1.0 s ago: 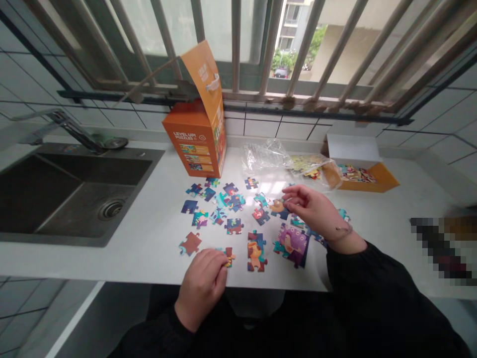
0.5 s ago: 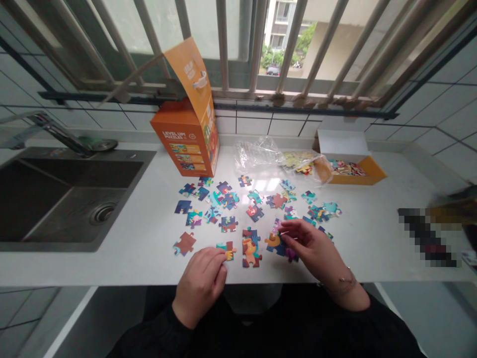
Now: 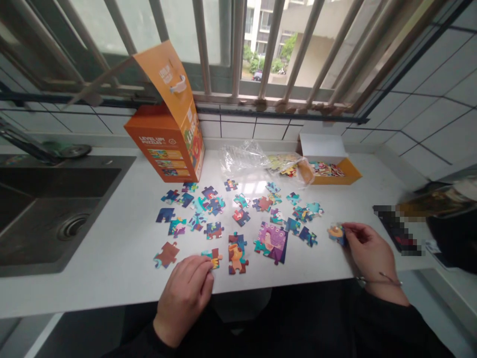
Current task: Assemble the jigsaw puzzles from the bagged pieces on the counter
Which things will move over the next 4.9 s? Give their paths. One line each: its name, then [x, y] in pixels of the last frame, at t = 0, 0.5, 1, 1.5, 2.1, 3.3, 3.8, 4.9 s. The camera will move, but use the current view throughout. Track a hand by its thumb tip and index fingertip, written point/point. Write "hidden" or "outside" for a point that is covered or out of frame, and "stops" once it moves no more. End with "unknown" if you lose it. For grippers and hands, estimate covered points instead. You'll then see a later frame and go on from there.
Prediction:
navy puzzle piece with orange figure: [337, 234] [330, 235] [324, 235] stops
brown puzzle piece with teal edge: [263, 204] [263, 204] [266, 205] [252, 243] [249, 253] [221, 248] stops
teal, yellow and brown puzzle piece: [212, 259] [214, 258] [212, 249] [211, 248] [211, 251] hidden hidden hidden
left hand: [208, 271]/[215, 267] [210, 270]/[215, 265] [208, 267]/[214, 261] [208, 267]/[214, 262] [210, 272]/[217, 260] [218, 238]/[224, 239] [221, 234]/[226, 235] [215, 256]/[221, 246]
right hand: [346, 230]/[344, 227] [292, 214]/[289, 209] [268, 210]/[267, 203] [257, 253]/[255, 234] [254, 263]/[253, 245] [248, 262]/[247, 260] [248, 262]/[246, 261] [234, 275]/[229, 250]

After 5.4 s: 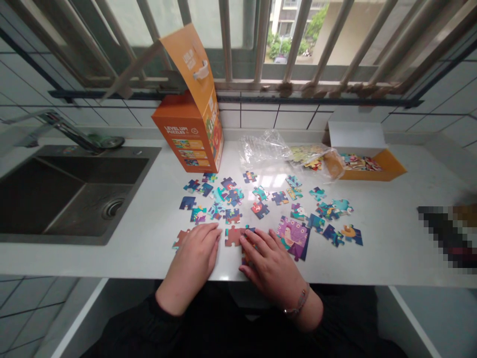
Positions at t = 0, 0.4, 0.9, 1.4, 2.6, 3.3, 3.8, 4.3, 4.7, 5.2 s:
orange dinosaur puzzle section: [248, 237] [249, 248] stops
left hand: [216, 240]/[224, 233] [235, 246]/[241, 241] [231, 253]/[241, 241] [229, 253]/[238, 237] [225, 250]/[237, 239] [185, 247]/[173, 239] [186, 245]/[178, 241] [187, 242]/[178, 242] [187, 243]/[176, 238] [185, 240]/[182, 232]
right hand: [243, 265]/[238, 240] [245, 227]/[240, 219] [237, 227]/[234, 226] [241, 231]/[234, 229] [281, 218]/[270, 214] [299, 246]/[294, 239] stops

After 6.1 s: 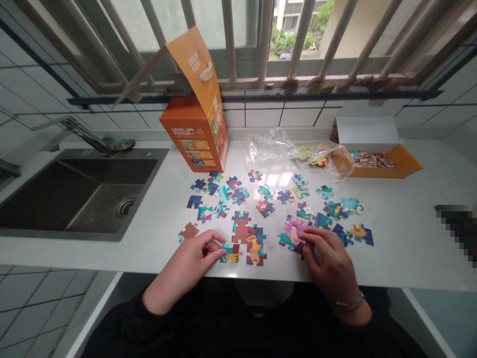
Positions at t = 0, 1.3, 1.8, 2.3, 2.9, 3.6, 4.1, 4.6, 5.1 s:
orange dinosaur puzzle section: [256, 246] [256, 246] [256, 246] [256, 246] [255, 245] [251, 235] stops
teal, yellow and brown puzzle piece: [230, 253] [237, 252] [241, 255] [240, 255] [237, 269] [255, 267] [253, 265] [254, 264] [255, 260]
left hand: [224, 251]/[224, 246] [238, 255]/[239, 250] [240, 263]/[247, 258] [238, 262]/[245, 253] [233, 286]/[239, 266] [249, 283]/[258, 273] [242, 284]/[252, 275] [243, 289]/[256, 276] [253, 278]/[259, 272]
right hand: [306, 243]/[301, 237] [307, 244]/[301, 237] [268, 268]/[254, 259] [265, 265]/[253, 257] [267, 263]/[255, 257] [264, 256]/[249, 245] [270, 259]/[258, 256] [270, 263]/[260, 263] [267, 259]/[256, 257]

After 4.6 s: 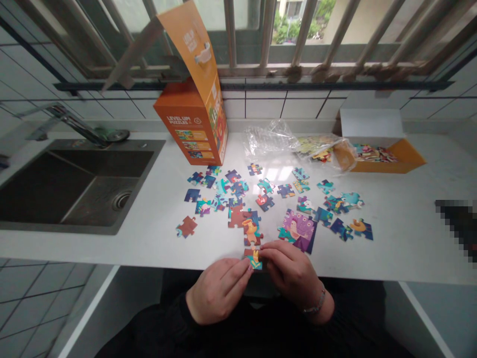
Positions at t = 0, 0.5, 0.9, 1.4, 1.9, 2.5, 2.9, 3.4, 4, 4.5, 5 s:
brown puzzle piece with pale blue corner: [186, 226] [186, 226] [186, 226] [186, 226] [186, 226] [186, 227] [205, 233] [226, 231] [231, 231] [236, 234] [237, 236]
left hand: [241, 283]/[255, 271] [252, 272]/[258, 266] [254, 273]/[260, 264] [254, 264]/[258, 253] [252, 263]/[258, 254] [192, 228]/[184, 218] [209, 237]/[208, 225] [229, 238]/[230, 224] [232, 239]/[230, 221] [236, 242]/[236, 226] [238, 247]/[241, 233]
right hand: [269, 258]/[259, 257] [266, 253]/[255, 252] [266, 253]/[256, 252] [265, 252]/[254, 245] stops

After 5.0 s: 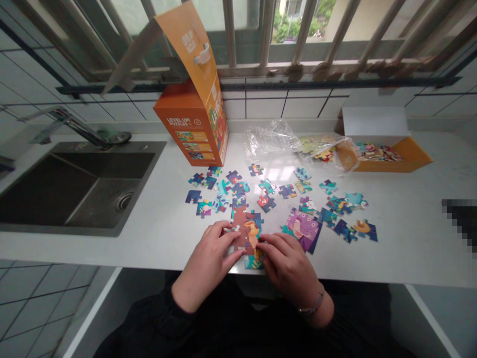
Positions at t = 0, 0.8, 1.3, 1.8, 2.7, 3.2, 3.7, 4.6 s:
left hand: [240, 248]/[242, 234] [234, 250]/[237, 233] [231, 251]/[232, 228] [232, 241]/[221, 251] [233, 252]/[235, 235] [235, 252]/[241, 237] [235, 252]/[246, 239] [219, 212]/[215, 203]

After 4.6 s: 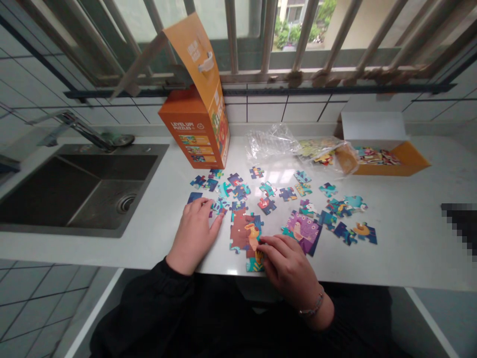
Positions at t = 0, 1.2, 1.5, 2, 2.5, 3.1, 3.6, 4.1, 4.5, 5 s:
light blue leaf-pattern puzzle piece: [221, 207] [220, 223] [220, 228] [221, 228] [227, 231] [222, 230] [222, 234] [235, 261] [238, 265] [238, 265]
left hand: [221, 214]/[216, 205] [223, 240]/[227, 232] [218, 238]/[215, 218] [217, 234]/[215, 223] [219, 231]/[220, 227] [219, 222]/[227, 220] [217, 230]/[221, 220] [234, 268]/[226, 265] [241, 280]/[231, 283] [233, 282]/[237, 282]

